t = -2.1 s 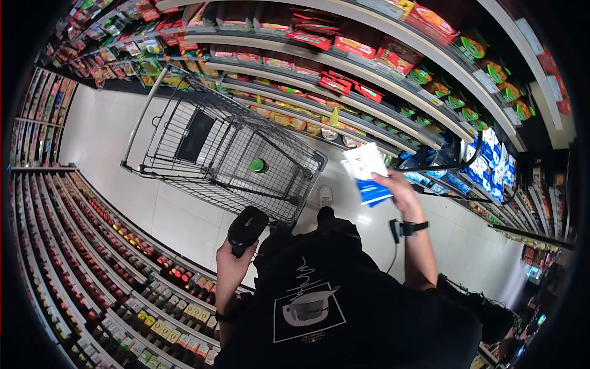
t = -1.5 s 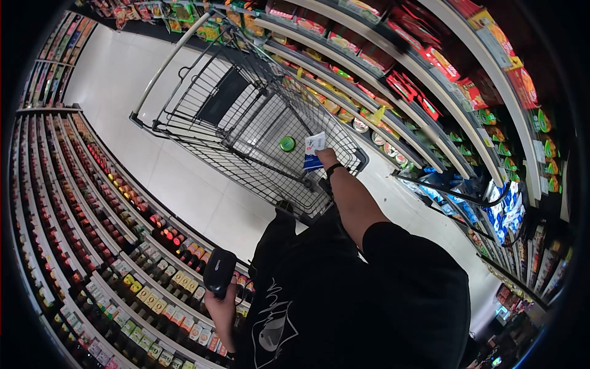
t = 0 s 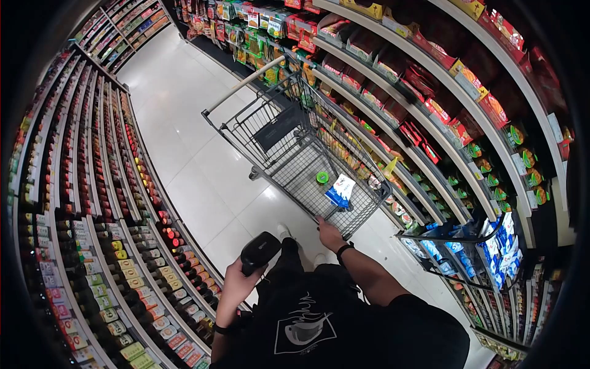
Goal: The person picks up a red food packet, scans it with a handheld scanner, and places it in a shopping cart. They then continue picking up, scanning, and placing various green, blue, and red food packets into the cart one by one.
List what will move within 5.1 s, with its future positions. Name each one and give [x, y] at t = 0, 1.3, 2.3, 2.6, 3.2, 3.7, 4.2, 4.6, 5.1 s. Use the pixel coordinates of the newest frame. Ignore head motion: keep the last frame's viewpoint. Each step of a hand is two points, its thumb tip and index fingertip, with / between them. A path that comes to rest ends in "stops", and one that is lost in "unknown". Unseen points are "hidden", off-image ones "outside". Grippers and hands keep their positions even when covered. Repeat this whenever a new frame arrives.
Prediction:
black handheld barcode scanner: [260, 251] [235, 287] [159, 266] [146, 223] [152, 160] [143, 145] [118, 148] [112, 146] [119, 119]
wire shopping cart: [304, 157] [330, 193] [329, 198] [330, 187] [326, 176] [301, 172] [263, 171] [242, 163] [227, 131]
left hand: [265, 267]/[261, 254] [240, 304]/[235, 290] [163, 275]/[161, 269] [148, 233]/[147, 227] [149, 172]/[151, 164] [138, 155]/[143, 149] [115, 157]/[119, 151] [110, 153]/[112, 149] [116, 125]/[118, 124]
right hand: [323, 227]/[319, 218] [355, 261]/[356, 253] [289, 148]/[309, 145] [284, 158]/[304, 143] [274, 156]/[302, 141] [249, 158]/[273, 141] [248, 153]/[257, 155] [238, 148]/[249, 153] [239, 127]/[244, 135]

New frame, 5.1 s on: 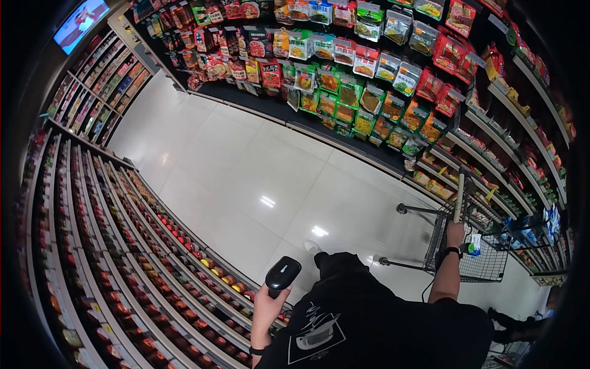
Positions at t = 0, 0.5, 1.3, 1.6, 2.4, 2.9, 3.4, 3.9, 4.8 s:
black handheld barcode scanner: [282, 274] [260, 213] [187, 173] [187, 164] [190, 113] [183, 106] [175, 106] stops
wire shopping cart: [468, 235] [453, 229] [391, 194] [371, 181] [334, 152] [315, 133] [300, 123] [289, 121] [276, 117]
left hand: [290, 288]/[283, 281] [264, 227]/[260, 221] [186, 183]/[187, 180] [184, 173]/[186, 172] [188, 120]/[189, 120] [180, 112]/[182, 111] [172, 111]/[173, 112] stops
right hand: [452, 222]/[454, 226] [422, 206]/[424, 213] [332, 154]/[334, 162] [306, 135]/[307, 142] [271, 98]/[273, 105] [241, 104]/[251, 108] [227, 116]/[230, 128] [216, 110]/[220, 121] [198, 119]/[202, 123]

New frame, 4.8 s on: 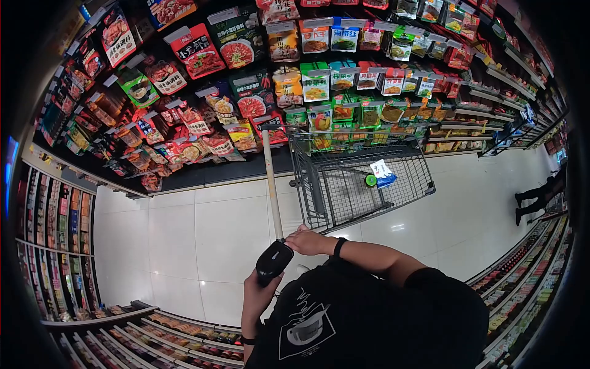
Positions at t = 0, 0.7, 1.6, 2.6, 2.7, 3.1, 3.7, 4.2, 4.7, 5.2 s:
black handheld barcode scanner: [274, 260] [272, 267] [271, 261] [259, 239] [258, 238] [255, 233] [255, 234] [262, 238] [275, 229] [257, 249]
wire shopping cart: [352, 183] [329, 184] [315, 182] stops
red pot-shaped food packet: [277, 9] [277, 9] [277, 9] [272, 1] [272, 2] [270, 1] [280, 8] [352, 169] [330, 167] [311, 193]
left hand: [281, 274]/[274, 267] [278, 281]/[272, 273] [275, 275]/[269, 266] [270, 248]/[265, 247] [269, 246]/[264, 245] [267, 243]/[260, 239] [266, 245]/[259, 242] [271, 249]/[267, 246] [283, 241]/[276, 238] [266, 262]/[260, 258]
right hand: [287, 246]/[290, 246] [338, 236]/[327, 223] [351, 229]/[350, 223] [270, 5]/[291, 3] [269, 6]/[284, 6] outside/[277, 2] [287, 0]/[291, 8] [352, 156]/[352, 163] [334, 177]/[336, 181] [327, 212]/[331, 215]

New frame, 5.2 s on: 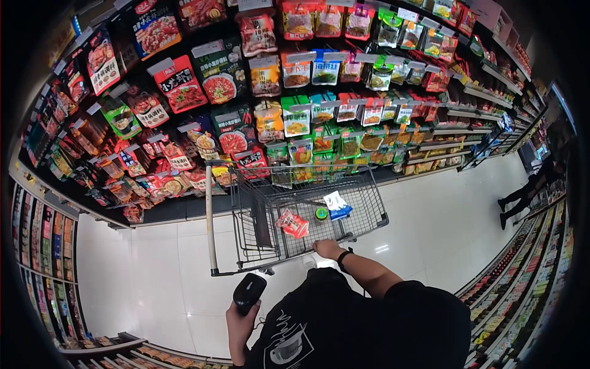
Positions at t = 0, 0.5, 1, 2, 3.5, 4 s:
black handheld barcode scanner: [249, 291] [251, 302] [254, 306] [247, 277] [237, 276] [238, 283]
wire shopping cart: [300, 212] [300, 218] [304, 227] [293, 203] stops
light green pot-shaped food packet: outside outside outside outside outside [299, 109]
left hand: [259, 302]/[252, 298] [257, 315]/[252, 308] [261, 318]/[254, 309] [258, 288]/[250, 282] [247, 287]/[240, 283] [249, 291]/[245, 290]
right hand: [313, 246]/[317, 249] [311, 256]/[315, 256] [314, 262]/[317, 268] outside outside [313, 101]/[306, 94]

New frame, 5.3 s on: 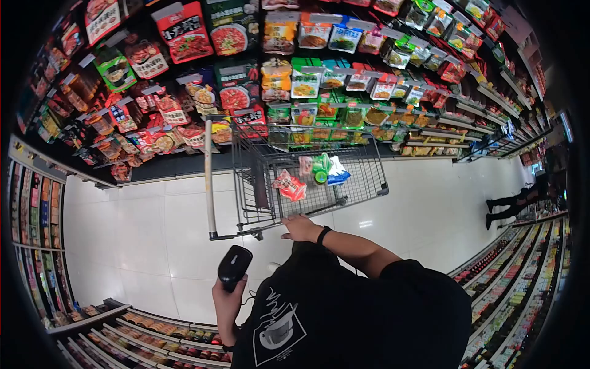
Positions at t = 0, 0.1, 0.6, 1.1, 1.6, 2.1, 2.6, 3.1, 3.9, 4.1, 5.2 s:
black handheld barcode scanner: [234, 265] [233, 269] [218, 299] [211, 305] [215, 299] [216, 291] [197, 251] [186, 226] [165, 211] [161, 214] [176, 215]
wire shopping cart: [300, 177] [300, 177] [299, 183] [290, 190] [278, 190] [268, 192] [254, 182] stops
dark green crayfish seasoning packet: [234, 89] [234, 89] [234, 89] [234, 89] [234, 89] [234, 89] [234, 89] [235, 86] [235, 89] [237, 88] [253, 167]
left hand: [245, 276]/[240, 276] [243, 280]/[237, 278] [226, 310]/[221, 304] [220, 316]/[214, 309] [224, 312]/[219, 305] [226, 304]/[221, 301] [205, 264]/[202, 261] [195, 235]/[192, 234] [172, 221]/[169, 220] [167, 225]/[164, 222] [182, 226]/[179, 224]
right hand: [284, 238]/[284, 222] [287, 236]/[284, 223] [286, 238]/[282, 232] [275, 248]/[272, 246] [261, 251]/[255, 246] [304, 236]/[297, 228] [282, 167]/[278, 161] [245, 84]/[258, 72] [242, 81]/[253, 76] [243, 79]/[249, 80] [257, 159]/[259, 164]

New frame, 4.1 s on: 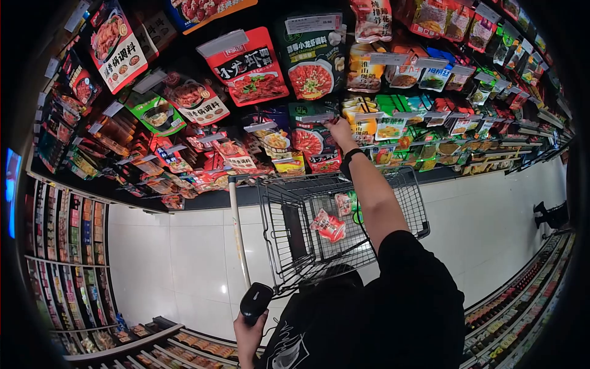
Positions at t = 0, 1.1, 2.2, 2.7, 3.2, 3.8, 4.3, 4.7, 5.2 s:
black handheld barcode scanner: [256, 301] [273, 299] [292, 301] [302, 302] [264, 299] [262, 341] [247, 364] [232, 354] [203, 324]
wire shopping cart: [332, 223] [332, 223] [339, 224] [338, 225] [338, 228] [327, 250] [305, 262] [283, 258] [262, 245]
dark green crayfish seasoning packet: [313, 130] [336, 219] [326, 236] stops
left hand: [267, 313]/[260, 308] [283, 311]/[277, 306] [301, 312]/[294, 306] [310, 312]/[303, 305] [277, 308]/[273, 306] [272, 350]/[268, 346] outside/[252, 368] [240, 363]/[237, 358] [211, 334]/[208, 331]
right hand: [322, 122]/[329, 121] [343, 213]/[345, 217] [335, 265]/[336, 263] [330, 281]/[330, 277] [330, 279]/[316, 277] [316, 303]/[310, 298] [296, 307]/[287, 305] [274, 305]/[265, 303] [249, 294]/[240, 291]

